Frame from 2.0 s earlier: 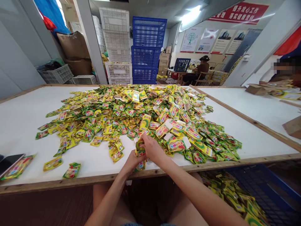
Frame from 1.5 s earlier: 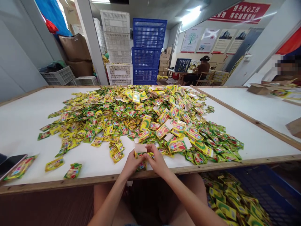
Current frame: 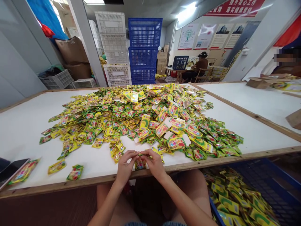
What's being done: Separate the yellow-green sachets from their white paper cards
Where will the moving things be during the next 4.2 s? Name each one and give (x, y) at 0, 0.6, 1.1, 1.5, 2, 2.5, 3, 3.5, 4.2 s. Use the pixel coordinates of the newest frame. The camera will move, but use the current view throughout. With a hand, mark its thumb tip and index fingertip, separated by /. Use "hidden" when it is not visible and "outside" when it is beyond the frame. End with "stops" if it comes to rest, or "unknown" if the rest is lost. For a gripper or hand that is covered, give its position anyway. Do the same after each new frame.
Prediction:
small yellow-green carton: (176, 143) (176, 143) (142, 159) (131, 156) (131, 155) (131, 155) (132, 155) (132, 155) (142, 158)
bunch of yellow-green sachets: hidden hidden hidden hidden hidden (158, 134) (151, 149) (151, 154) (154, 148)
left hand: (138, 157)/(141, 154) (139, 155)/(140, 153) (146, 163)/(144, 150) (139, 157)/(139, 150) (139, 156)/(139, 151) (139, 156)/(139, 151) (139, 157)/(139, 151) (139, 157)/(139, 151) (149, 161)/(150, 154)
right hand: (143, 156)/(140, 155) (197, 151)/(199, 148) (155, 157)/(150, 156) (153, 142)/(151, 136) (150, 141)/(148, 134) (155, 133)/(156, 135) (151, 151)/(152, 148) (152, 157)/(153, 153) (152, 151)/(151, 146)

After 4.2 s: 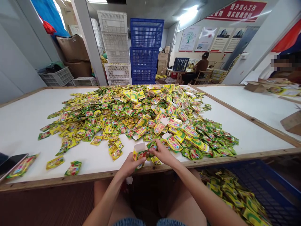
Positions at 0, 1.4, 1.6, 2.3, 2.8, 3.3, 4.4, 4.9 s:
left hand: (146, 158)/(147, 152) (143, 153)/(142, 150) (140, 151)/(132, 144) (137, 150)/(136, 149) (135, 151)/(136, 150) (135, 151)/(135, 149) (138, 155)/(138, 151) (140, 140)/(138, 136)
right hand: (150, 149)/(149, 144) (141, 149)/(139, 150) (144, 149)/(144, 144) (143, 149)/(141, 149) (139, 150)/(137, 151) (139, 149)/(138, 149) (140, 152)/(138, 151) (229, 165)/(227, 162)

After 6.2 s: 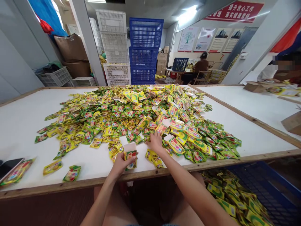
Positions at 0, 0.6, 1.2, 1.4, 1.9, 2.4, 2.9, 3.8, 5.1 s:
small yellow-green carton: (131, 156) (131, 158) (138, 163) (148, 165) (146, 161) stops
bunch of yellow-green sachets: hidden (157, 159) (157, 154) (156, 151) (155, 151) (156, 142) (147, 148) (146, 151) hidden
left hand: (136, 156)/(136, 152) (136, 156)/(136, 153) (142, 160)/(144, 157) (151, 162)/(152, 159) (149, 158)/(150, 154) (150, 157)/(149, 155) (152, 158)/(149, 156) (152, 156)/(150, 153) (142, 154)/(142, 149)
right hand: (147, 140)/(150, 135) (162, 163)/(158, 160) (158, 155)/(159, 151) (156, 153)/(157, 149) (156, 148)/(154, 147) (155, 144)/(155, 138) (147, 151)/(144, 148) (148, 148)/(145, 147) (147, 151)/(145, 149)

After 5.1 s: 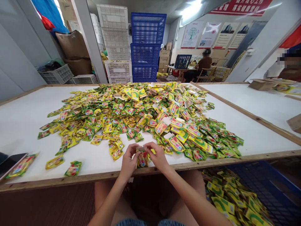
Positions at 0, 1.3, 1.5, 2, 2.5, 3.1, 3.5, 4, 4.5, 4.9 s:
small yellow-green carton: (144, 121) (143, 121) (143, 124) (123, 144) (128, 150) (135, 158) (139, 158) (138, 158) (141, 158) (140, 158)
bunch of yellow-green sachets: hidden hidden hidden hidden (152, 150) (152, 147) (142, 146) hidden hidden hidden
left hand: (141, 152)/(141, 147) (144, 127)/(141, 120) (144, 126)/(143, 124) (123, 140)/(124, 139) unknown
right hand: (147, 149)/(144, 147) (220, 164)/(219, 161) (186, 158)/(183, 157) (138, 137)/(142, 136) (152, 151)/(152, 148) (152, 146)/(151, 144) (145, 142)/(141, 141) (140, 149)/(138, 148) (146, 149)/(143, 150) (143, 150)/(141, 149)

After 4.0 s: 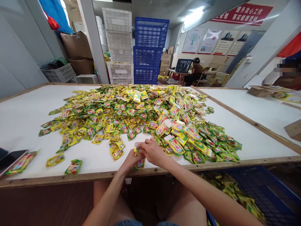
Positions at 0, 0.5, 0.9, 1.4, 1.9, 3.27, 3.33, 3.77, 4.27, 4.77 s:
small yellow-green carton: (139, 158) (142, 158) (142, 158) (141, 158) (192, 164) hidden hidden hidden hidden hidden
left hand: (147, 155)/(145, 153) (143, 153)/(139, 148) (141, 152)/(140, 148) (141, 150)/(141, 149) (137, 151)/(137, 148) (134, 149)/(134, 144) (134, 149)/(134, 145) (134, 149)/(135, 145) (135, 149)/(136, 146) (139, 151)/(138, 148)
right hand: (142, 150)/(140, 148) (147, 150)/(144, 151) (144, 151)/(142, 150) (145, 149)/(144, 150) (192, 154)/(189, 154) (148, 150)/(149, 142) (153, 148)/(152, 143) (154, 146)/(155, 144) (156, 146)/(156, 146) (153, 151)/(156, 150)

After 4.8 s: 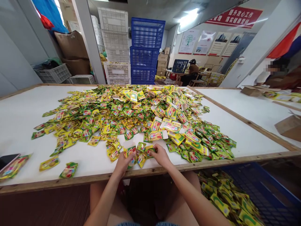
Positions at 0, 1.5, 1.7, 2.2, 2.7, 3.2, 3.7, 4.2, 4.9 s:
small yellow-green carton: (130, 155) (135, 160) (133, 160) (133, 158) (134, 158) (138, 154) (139, 159) (137, 160) (136, 159)
bunch of yellow-green sachets: (150, 151) (132, 153) (131, 153) (133, 148) hidden hidden hidden hidden hidden
left hand: (136, 152)/(136, 149) (141, 159)/(139, 156) (140, 160)/(139, 156) (140, 157)/(139, 155) (139, 157)/(138, 154) (136, 154)/(132, 146) (137, 154)/(137, 152) (136, 152)/(136, 150) (135, 152)/(135, 150)
right hand: (151, 151)/(153, 151) (134, 150)/(129, 149) (132, 150)/(127, 149) (135, 149)/(135, 146) (133, 156)/(136, 156) (143, 150)/(144, 147) (143, 150)/(140, 148) (140, 151)/(139, 151) (139, 150)/(139, 150)

